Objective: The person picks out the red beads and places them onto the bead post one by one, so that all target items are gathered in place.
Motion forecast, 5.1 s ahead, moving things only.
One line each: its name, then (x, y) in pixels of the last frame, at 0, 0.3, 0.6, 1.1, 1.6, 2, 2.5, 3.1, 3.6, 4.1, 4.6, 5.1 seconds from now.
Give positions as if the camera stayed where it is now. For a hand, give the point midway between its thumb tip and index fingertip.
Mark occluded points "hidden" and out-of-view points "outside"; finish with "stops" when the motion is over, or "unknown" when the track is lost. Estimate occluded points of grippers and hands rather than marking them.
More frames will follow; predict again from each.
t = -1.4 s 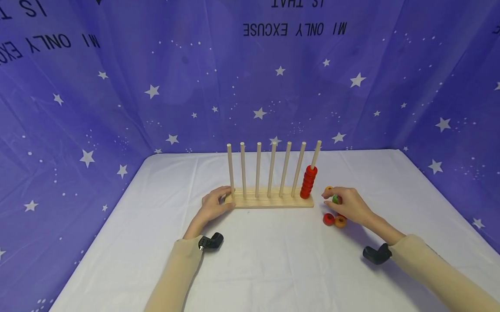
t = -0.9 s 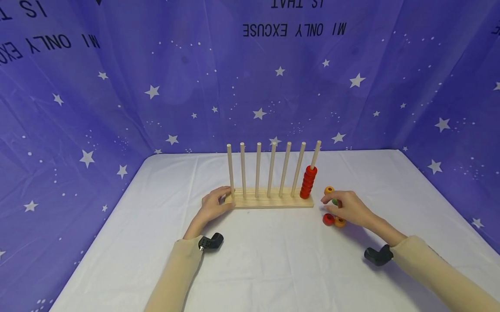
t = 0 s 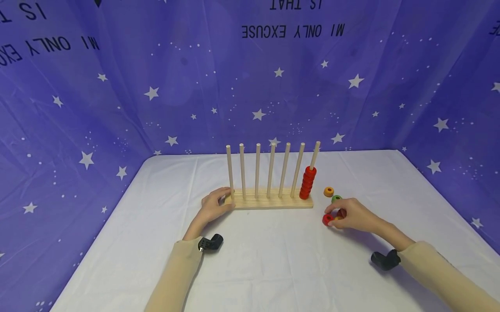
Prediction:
red wooden bead: (328, 219) (328, 219) (328, 219) (328, 219) (328, 218) (327, 217) (327, 214) (325, 209) (324, 202) (324, 198) (325, 194) (325, 192)
right hand: (328, 221) (327, 221) (327, 221) (327, 221) (328, 220) (328, 220) (327, 217) (325, 211) (324, 204) (324, 199) (324, 196) (325, 194)

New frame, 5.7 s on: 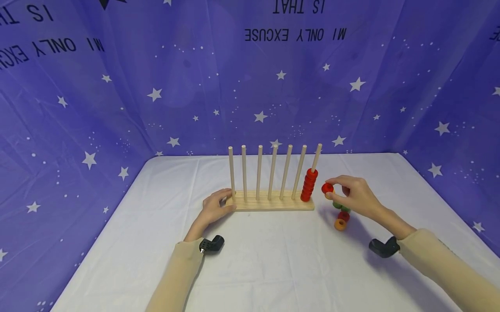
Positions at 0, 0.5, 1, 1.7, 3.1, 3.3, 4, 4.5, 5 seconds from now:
red wooden bead: (327, 188) (327, 183) (328, 177) (333, 167) (333, 157) (334, 155) (329, 150) (327, 146) (325, 144)
right hand: (327, 191) (327, 185) (329, 180) (334, 170) (335, 159) (336, 157) (330, 151) (327, 147) (325, 144)

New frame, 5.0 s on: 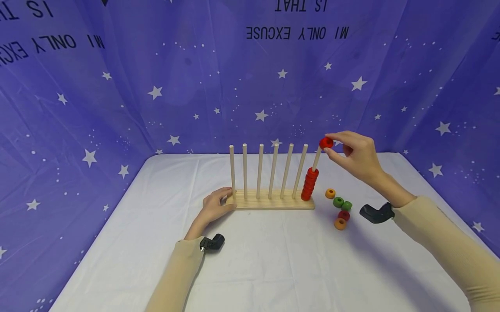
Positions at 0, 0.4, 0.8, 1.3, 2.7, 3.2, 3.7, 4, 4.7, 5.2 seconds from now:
red wooden bead: (327, 143) (324, 142) (322, 142) (322, 143) (320, 146) (320, 147) (320, 148) (320, 149) (318, 152) (318, 155)
right hand: (326, 144) (324, 143) (323, 142) (321, 144) (319, 147) (319, 148) (319, 149) (319, 149) (318, 153) (317, 156)

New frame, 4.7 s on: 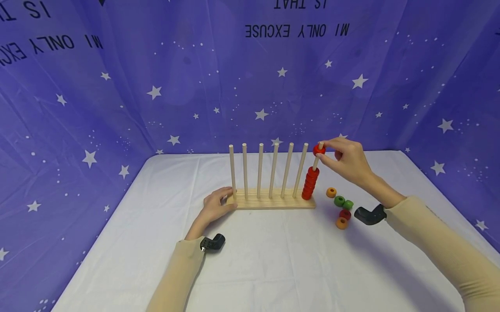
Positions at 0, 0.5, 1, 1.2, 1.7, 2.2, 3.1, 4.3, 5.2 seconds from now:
red wooden bead: (319, 151) (318, 154) (317, 155) (317, 155) (316, 158) (315, 161) (315, 164) stops
right hand: (318, 152) (317, 155) (317, 157) (316, 157) (316, 160) (315, 163) (314, 166) stops

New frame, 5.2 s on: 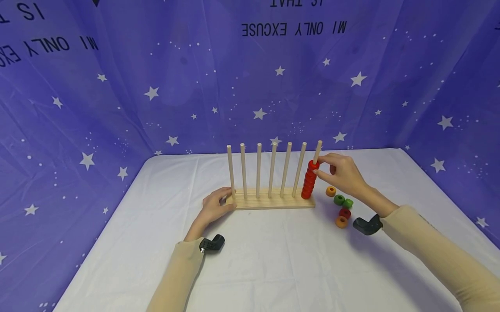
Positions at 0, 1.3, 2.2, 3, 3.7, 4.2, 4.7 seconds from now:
right hand: (315, 168) (329, 186) (338, 201) (343, 210) stops

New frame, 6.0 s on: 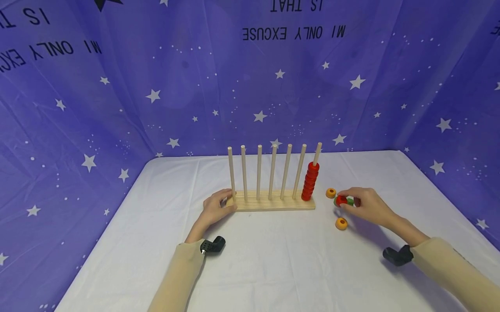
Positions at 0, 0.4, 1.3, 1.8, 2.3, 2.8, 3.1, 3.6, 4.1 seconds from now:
red wooden bead: (341, 201) (340, 198) (335, 195) (333, 192) (332, 188) (331, 185) (330, 184) (330, 177) (334, 170)
right hand: (340, 202) (339, 200) (333, 197) (333, 194) (332, 191) (330, 189) (330, 186) (330, 180) (334, 174)

